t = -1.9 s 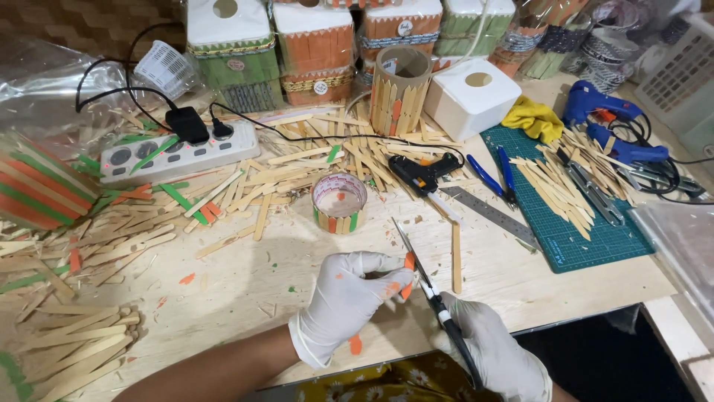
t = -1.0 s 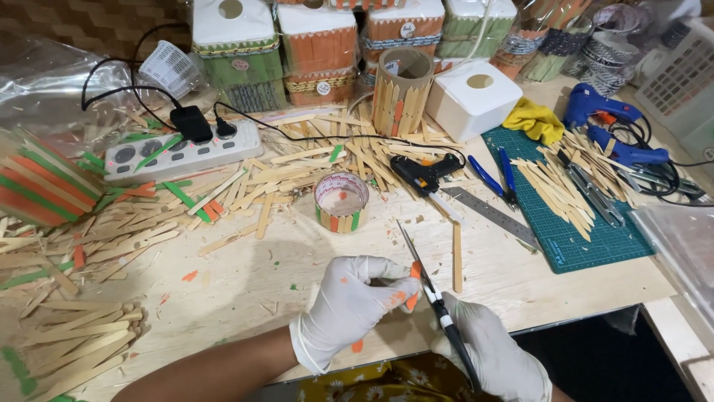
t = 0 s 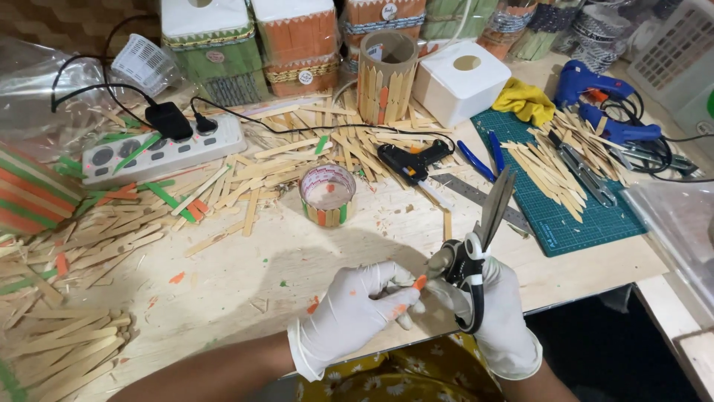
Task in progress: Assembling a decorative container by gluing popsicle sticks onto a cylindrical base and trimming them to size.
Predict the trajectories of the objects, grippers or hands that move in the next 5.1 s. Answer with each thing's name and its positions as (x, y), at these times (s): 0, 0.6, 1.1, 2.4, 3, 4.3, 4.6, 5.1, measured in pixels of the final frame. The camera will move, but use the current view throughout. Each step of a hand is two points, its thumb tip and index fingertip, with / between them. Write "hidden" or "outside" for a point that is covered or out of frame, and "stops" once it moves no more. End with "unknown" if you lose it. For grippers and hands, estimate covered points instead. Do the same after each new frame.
black-and-white handled scissors: (474, 248) (469, 242) (416, 288) (416, 293) (422, 296) (488, 199) stops
short orange popsicle stick piece: (417, 285) (405, 265) (399, 259) (393, 271) (403, 277) (378, 224) (349, 209) (317, 192)
left hand: (414, 292)/(417, 300) (396, 274)/(401, 266) (400, 271)/(395, 272) (399, 269)/(397, 275) (407, 285)/(404, 289) (342, 221)/(360, 222) (328, 195)/(332, 193) (308, 203)/(308, 197)
right hand: (430, 281)/(436, 259) (439, 289)/(425, 265) (410, 335)/(397, 316) (415, 328)/(428, 325) (424, 329)/(439, 335) (383, 248)/(384, 233) (364, 214)/(364, 207) (333, 190)/(327, 181)

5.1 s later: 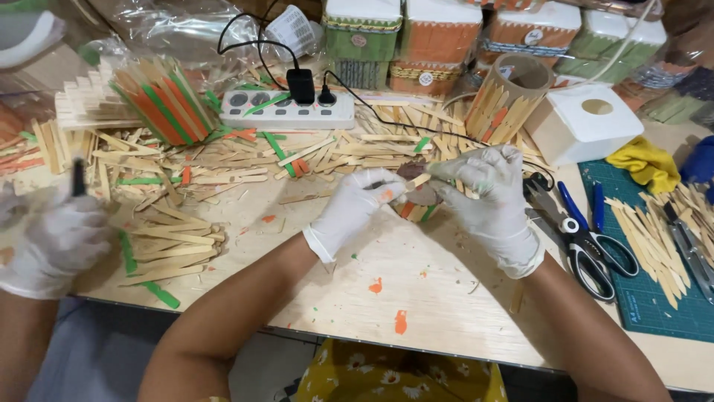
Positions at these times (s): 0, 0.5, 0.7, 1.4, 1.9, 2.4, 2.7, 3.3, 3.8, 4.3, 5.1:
short orange popsicle stick piece: (417, 182) (345, 122) (354, 147) (425, 115) (414, 116) (429, 122) (422, 121) (434, 132) (436, 139) (436, 140) (432, 145)
black hot glue gun: (506, 182) (506, 182) (506, 182) (506, 182) (506, 182) (506, 179) (521, 151) (482, 154) (477, 155) (473, 155) (470, 158)
left hand: (403, 190)/(404, 184) (349, 137)/(345, 112) (349, 159)/(349, 146) (416, 128)/(414, 119) (407, 127)/(408, 122) (423, 135)/(421, 125) (422, 130)/(421, 123) (426, 143)/(425, 135) (428, 147)/(428, 140) stops
right hand: (434, 184)/(434, 174) (516, 149)/(512, 148) (525, 149)/(522, 149) (531, 203)/(525, 172) (563, 210)/(593, 212) (524, 197)/(512, 165) (525, 174)/(515, 143) (472, 175)/(472, 174) (470, 171)/(470, 196) (464, 169)/(464, 191) (460, 172)/(464, 180)

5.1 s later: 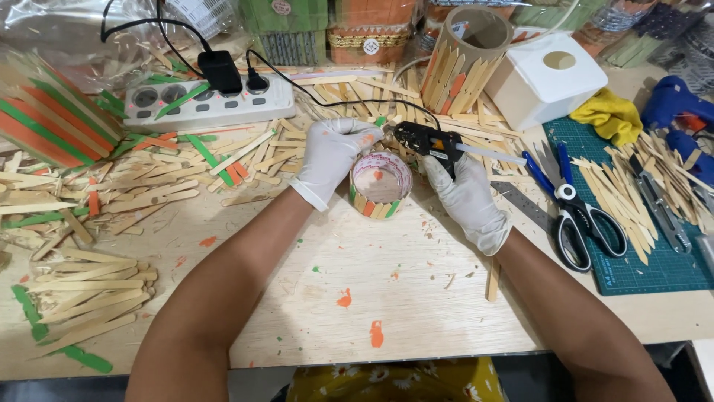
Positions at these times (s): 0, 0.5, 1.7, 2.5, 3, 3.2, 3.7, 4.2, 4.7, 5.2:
short orange popsicle stick piece: (386, 131) (390, 124) (455, 163) (458, 138) (424, 166) (416, 171) (414, 170) (412, 172) (408, 176) (410, 181)
black hot glue gun: (430, 143) (438, 136) (469, 152) stops
short ring container covered in colored sticks: (379, 185) (379, 185) (379, 185) (389, 182) (398, 158) (401, 163) (403, 163) (404, 163) (400, 169) (403, 177)
left hand: (384, 136)/(382, 128) (382, 134)/(381, 127) (428, 156)/(428, 160) (397, 219)/(396, 192) (404, 188)/(394, 166) (410, 190)/(400, 168) (412, 190)/(401, 167) (416, 187)/(408, 167) (412, 182)/(402, 169) (418, 188)/(405, 175)
right hand: (420, 158)/(426, 165) (428, 154)/(438, 143) (468, 155)/(472, 155) (460, 153)/(465, 147) (431, 179)/(434, 175) (424, 186)/(425, 180) (420, 186)/(424, 183) (420, 186)/(421, 180) (413, 192)/(418, 186) (421, 181)/(436, 180)

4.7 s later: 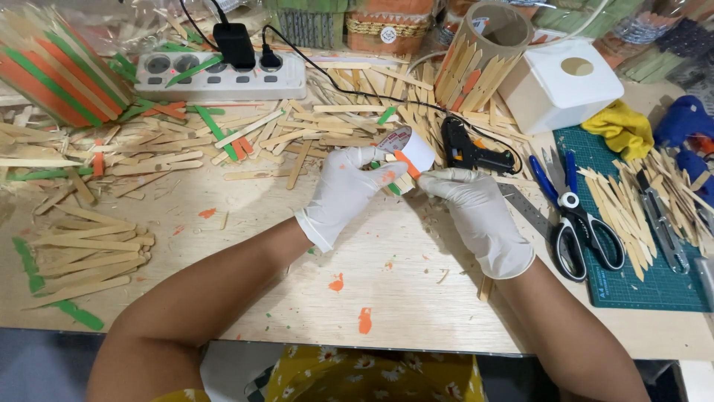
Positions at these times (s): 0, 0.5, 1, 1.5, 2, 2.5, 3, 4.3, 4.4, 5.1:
short orange popsicle stick piece: (407, 165) (409, 171) (410, 174) (406, 179) (403, 180) (398, 183) (388, 201) (382, 196) stops
short ring container covered in colored sticks: (400, 159) (402, 167) (407, 169) (403, 170) (402, 168) (401, 169) (378, 178) (374, 169) stops
left hand: (411, 173)/(403, 159) (416, 179)/(405, 165) (412, 185)/(404, 171) (412, 195)/(402, 174) (404, 187)/(397, 166) (395, 183)/(394, 169) (390, 181)/(391, 153) (354, 209)/(359, 125) (352, 206)/(359, 124) (357, 208)/(357, 135)
right hand: (411, 183)/(416, 178) (420, 173)/(436, 174) (404, 185)/(434, 176) (405, 189)/(430, 176) (406, 181)/(428, 176) (407, 186)/(429, 181) (427, 184)/(438, 177) (384, 199)/(384, 187) (379, 205)/(379, 183) (376, 200)/(377, 182)

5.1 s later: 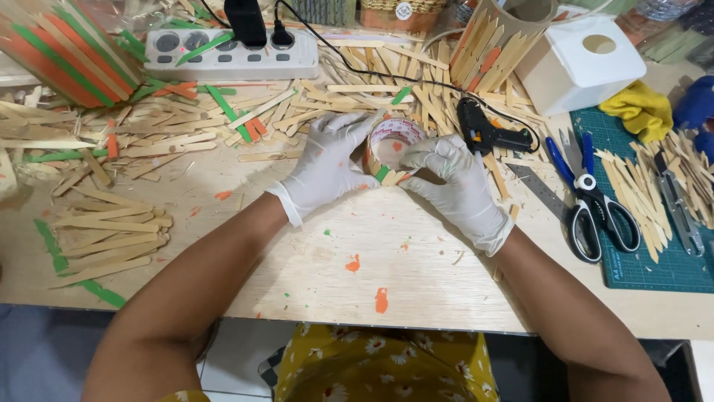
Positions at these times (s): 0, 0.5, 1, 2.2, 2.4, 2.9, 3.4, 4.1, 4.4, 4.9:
short orange popsicle stick piece: (405, 178) (403, 178) (403, 182) hidden hidden hidden (382, 158) (407, 171) (455, 145) hidden
short ring container covered in colored sticks: (396, 151) (397, 150) (397, 152) (384, 146) (396, 147) (402, 165) (404, 149) (397, 162) (428, 138) (430, 167)
left hand: (377, 191)/(379, 115) (380, 189)/(381, 113) (381, 191)/(380, 111) (398, 194)/(361, 98) (417, 189)/(387, 102) (411, 207)/(398, 122) (409, 190)/(394, 119) (412, 203)/(387, 130) (404, 188)/(361, 84) (413, 214)/(408, 141)
right hand: (399, 183)/(401, 164) (407, 176)/(401, 170) (411, 173)/(405, 164) (406, 186)/(428, 118) (404, 194)/(426, 119) (403, 214)/(419, 144) (431, 163)/(440, 143) (412, 194)/(411, 140) (434, 163)/(454, 111) (422, 195)/(432, 126)

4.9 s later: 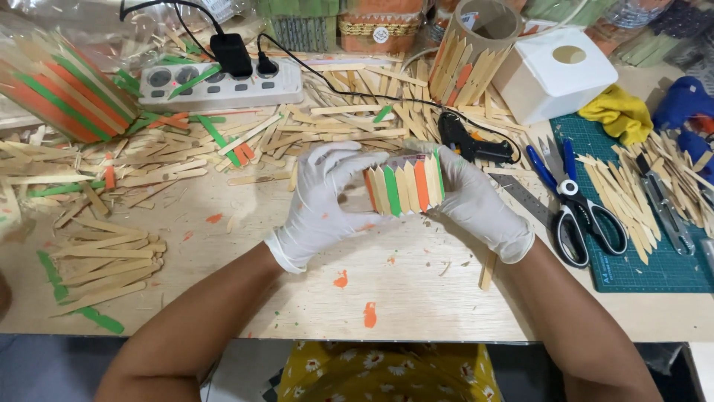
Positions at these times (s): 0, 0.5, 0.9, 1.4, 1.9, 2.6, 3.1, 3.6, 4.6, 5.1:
short ring container covered in colored sticks: (404, 183) (388, 171) (377, 155) (382, 160) (388, 172) (400, 180) (390, 177) (447, 122) (379, 177) (378, 171)
left hand: (390, 228)/(381, 159) (381, 212)/(369, 149) (374, 199)/(349, 141) (380, 198)/(359, 142) (378, 208)/(380, 165) (384, 218)/(379, 157) (353, 201)/(353, 105) (398, 253)/(411, 236) (363, 189)/(349, 152) (367, 209)/(356, 130)
right hand: (399, 210)/(405, 143) (406, 207)/(427, 135) (395, 207)/(412, 187) (403, 182)/(408, 183) (436, 149)/(432, 153) (409, 207)/(418, 136) (380, 218)/(422, 153) (429, 157)/(487, 109) (375, 212)/(407, 165) (390, 207)/(407, 147)

